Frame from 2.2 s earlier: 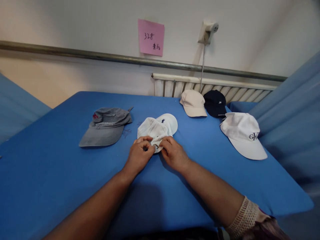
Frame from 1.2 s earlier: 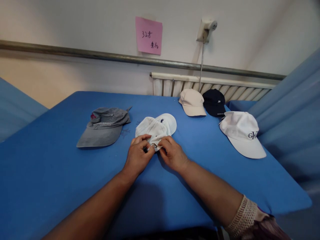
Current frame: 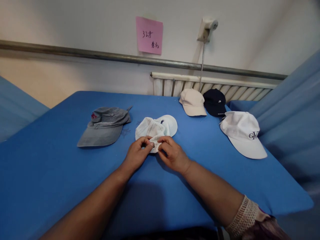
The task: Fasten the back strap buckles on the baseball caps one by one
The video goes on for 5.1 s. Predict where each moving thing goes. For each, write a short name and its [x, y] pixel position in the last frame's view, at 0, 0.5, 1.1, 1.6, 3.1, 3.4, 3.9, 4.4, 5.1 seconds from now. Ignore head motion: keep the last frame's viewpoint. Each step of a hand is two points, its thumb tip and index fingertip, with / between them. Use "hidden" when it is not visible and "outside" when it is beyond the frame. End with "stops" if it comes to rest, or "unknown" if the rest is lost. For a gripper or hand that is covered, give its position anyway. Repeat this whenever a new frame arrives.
left hand: [154, 144]/[150, 147] [158, 151]/[157, 139] [159, 150]/[161, 146] [157, 146]/[155, 144] [157, 145]/[153, 144] [155, 146]/[153, 144] [154, 143]/[152, 144] [156, 147]/[153, 143] [156, 148]/[153, 147]
right hand: [160, 151]/[158, 152] [166, 144]/[163, 140] [164, 146]/[167, 151] [163, 145]/[168, 147] [165, 147]/[164, 145] [166, 150]/[164, 148] [168, 148]/[164, 146] [165, 149]/[163, 146] [166, 147]/[162, 143]

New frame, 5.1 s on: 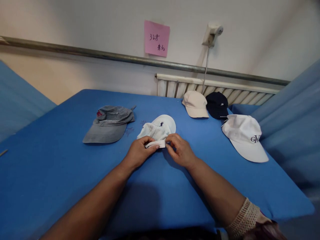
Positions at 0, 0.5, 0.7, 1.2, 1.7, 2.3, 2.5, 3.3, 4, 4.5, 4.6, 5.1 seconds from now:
white cap with navy polo logo: [157, 131] [157, 130] [159, 131] [161, 134] [162, 137] [164, 139] [164, 139] [165, 137] [165, 138] [164, 142] stops
left hand: [159, 146]/[156, 145] [153, 149]/[156, 145] [157, 150]/[159, 146] [163, 160]/[164, 159] [156, 146]/[151, 138] [156, 145]/[156, 143] [158, 151]/[159, 144] [151, 142]/[149, 142] [158, 145]/[155, 144] [152, 144]/[152, 140] [158, 141]/[158, 131] [161, 145]/[160, 142]
right hand: [169, 146]/[164, 142] [169, 146]/[169, 147] [174, 143]/[174, 145] [179, 142]/[174, 142] [177, 145]/[171, 145] [177, 137]/[177, 139] [178, 137]/[177, 137] [181, 133]/[180, 134] [175, 139]/[175, 132] [175, 141]/[172, 138] [173, 143]/[170, 139] [172, 142]/[169, 141]

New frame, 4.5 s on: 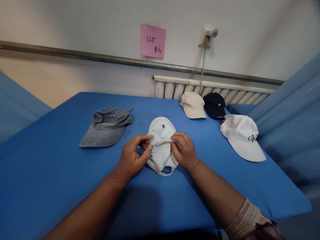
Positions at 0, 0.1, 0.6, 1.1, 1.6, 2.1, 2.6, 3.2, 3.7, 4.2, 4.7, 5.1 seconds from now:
white cap with navy polo logo: [162, 144] [161, 145] [162, 145] [157, 154] [157, 154] [157, 154] [156, 154] [159, 155] [165, 155] stops
left hand: [150, 146]/[151, 142] [156, 143]/[157, 134] [159, 147]/[158, 144] [151, 144]/[153, 142] [150, 145]/[151, 144] [151, 147]/[152, 147] [148, 146]/[151, 145] [152, 147]/[154, 147] [160, 152]/[162, 150] [152, 148]/[154, 142] [152, 151]/[151, 154] [161, 153]/[164, 146]
right hand: [173, 143]/[170, 140] [172, 145]/[169, 141] [171, 144]/[167, 143] [177, 140]/[174, 136] [175, 139]/[172, 141] [171, 157]/[167, 151] [173, 152]/[171, 151] [174, 150]/[175, 150] [170, 156]/[172, 145] [173, 148]/[172, 147] [174, 149]/[172, 148] [170, 150]/[169, 150]

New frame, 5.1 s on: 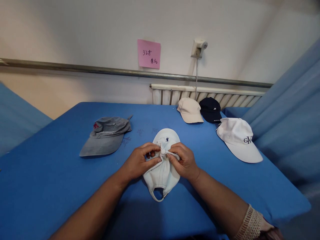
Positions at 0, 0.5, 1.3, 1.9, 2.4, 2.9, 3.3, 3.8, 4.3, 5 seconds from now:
white cap with navy polo logo: [163, 162] [161, 162] [157, 168] [156, 165] [157, 163] [156, 163] [156, 164] [156, 164] [166, 165] [176, 160]
left hand: [160, 159]/[163, 152] [152, 155]/[151, 157] [152, 157]/[158, 152] [149, 157]/[156, 155] [147, 152]/[151, 148] [138, 146]/[140, 146] [140, 171]/[138, 164] [131, 176]/[130, 177] [152, 184]/[150, 187] [172, 162]/[172, 149]
right hand: [169, 156]/[168, 155] [168, 155]/[167, 154] [175, 150]/[171, 148] [164, 158]/[163, 158] [176, 152]/[174, 150] [171, 152]/[172, 155] [170, 153]/[172, 156] [173, 151]/[173, 153] [180, 144]/[179, 145] [179, 158]/[180, 155]

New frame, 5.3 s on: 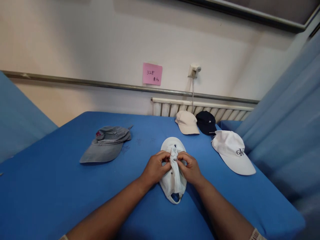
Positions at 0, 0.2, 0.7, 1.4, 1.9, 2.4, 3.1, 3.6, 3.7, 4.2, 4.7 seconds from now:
white cap with navy polo logo: [174, 168] [173, 167] [161, 167] [161, 167] [161, 175] [159, 176] [162, 177] [161, 178] [161, 179] [165, 177] [166, 179]
left hand: [172, 163]/[174, 162] [168, 160]/[167, 162] [152, 153]/[150, 156] [157, 159]/[158, 149] [156, 157]/[157, 156] [157, 159]/[158, 156] [157, 160]/[157, 162] [158, 164]/[157, 166] [159, 163]/[158, 166] [157, 161]/[157, 160] [161, 163]/[160, 162]
right hand: [176, 161]/[176, 163] [180, 159]/[180, 160] [172, 171]/[173, 174] [177, 158]/[175, 158] [176, 166]/[175, 166] [173, 170]/[172, 166] [178, 163]/[176, 156] [175, 168]/[173, 167] [175, 167]/[173, 167] [183, 162]/[182, 162] [179, 164]/[179, 160]

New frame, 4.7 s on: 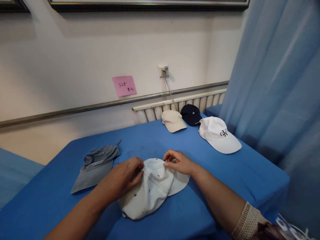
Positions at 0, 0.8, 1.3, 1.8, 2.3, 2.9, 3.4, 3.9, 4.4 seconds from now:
white cap with navy polo logo: [152, 185] [152, 180] [156, 176] [160, 175] [152, 175] [149, 177] [150, 186] [150, 186] [150, 189]
left hand: [142, 173]/[142, 171] [142, 165]/[144, 162] [144, 154]/[147, 152] [142, 170]/[142, 170] [131, 166]/[132, 168] [127, 166]/[128, 166] [142, 167]/[144, 159] [139, 165]/[143, 164] [140, 162]/[144, 162]
right hand: [165, 166]/[164, 162] [170, 157]/[167, 158] [166, 163]/[166, 164] [166, 156]/[166, 158] [154, 161]/[151, 151] [153, 155]/[153, 155] [153, 162]/[157, 162] [154, 161]/[156, 162] [150, 167]/[148, 165]

